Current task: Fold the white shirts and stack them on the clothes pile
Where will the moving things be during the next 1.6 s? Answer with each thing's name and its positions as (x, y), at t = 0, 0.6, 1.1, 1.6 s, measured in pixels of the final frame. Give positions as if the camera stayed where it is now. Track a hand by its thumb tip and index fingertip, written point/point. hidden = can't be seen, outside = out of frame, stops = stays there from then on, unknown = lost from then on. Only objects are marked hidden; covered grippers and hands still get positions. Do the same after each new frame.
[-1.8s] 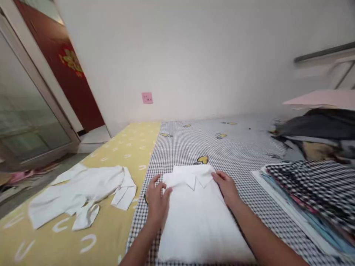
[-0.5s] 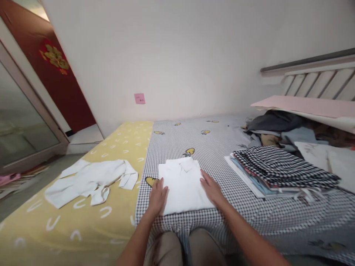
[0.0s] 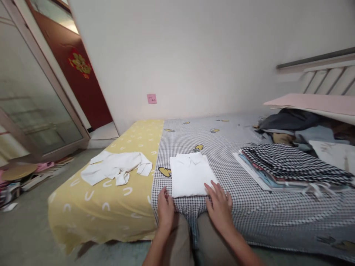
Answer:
left hand: (168, 195)/(165, 186) (171, 195)/(174, 200) (175, 185)/(176, 191) (180, 180)/(177, 183)
right hand: (210, 195)/(204, 183) (199, 198)/(193, 187) (207, 207)/(203, 203) (202, 191)/(194, 187)

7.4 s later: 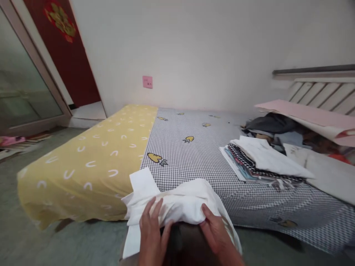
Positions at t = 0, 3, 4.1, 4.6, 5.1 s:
white long-sleeved shirt: (180, 205) (167, 183) (175, 147) (172, 148) (170, 149)
left hand: (167, 219)/(162, 202) (115, 185)/(111, 182) (85, 102)/(76, 102) unknown
right hand: (200, 204)/(196, 195) (200, 199)/(196, 200) (251, 107)/(244, 100) unknown

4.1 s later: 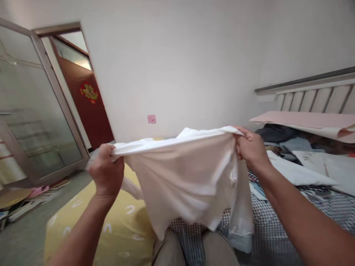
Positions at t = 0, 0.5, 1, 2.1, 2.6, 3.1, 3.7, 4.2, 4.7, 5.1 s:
white long-sleeved shirt: (183, 174) (182, 175) (181, 176) (190, 191) (190, 192) (188, 191) (190, 200) (189, 186) stops

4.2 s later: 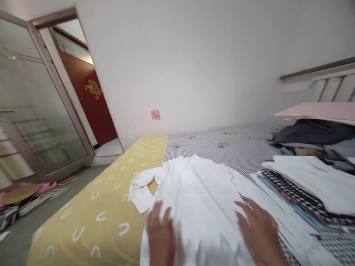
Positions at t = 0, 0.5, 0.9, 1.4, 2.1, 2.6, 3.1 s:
white long-sleeved shirt: (202, 207) (202, 207) (202, 207) (202, 207) (202, 207) (196, 204) hidden
left hand: (166, 221)/(167, 211) (183, 207)/(181, 195) (183, 207)/(181, 195) (183, 206)/(181, 194) (167, 218)/(170, 209) (139, 202)/(135, 203) unknown
right hand: (242, 213)/(237, 204) (213, 192)/(212, 184) (212, 176)/(210, 175) unknown

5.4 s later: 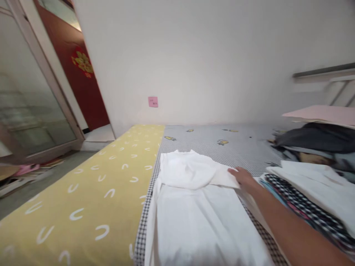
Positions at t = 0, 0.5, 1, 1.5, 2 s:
white long-sleeved shirt: hidden (206, 204) (214, 221) (214, 222) (208, 221)

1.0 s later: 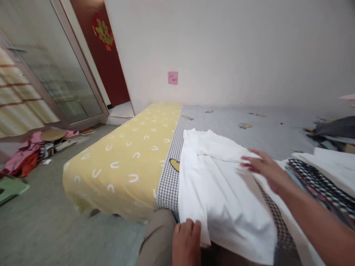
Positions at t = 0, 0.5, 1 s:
white long-sleeved shirt: (222, 188) (220, 191) (214, 189)
left hand: (191, 240)/(199, 231) (182, 221)/(179, 222) (179, 221)/(181, 222)
right hand: (244, 165)/(241, 161) (219, 235)/(216, 227) (194, 218)/(198, 220)

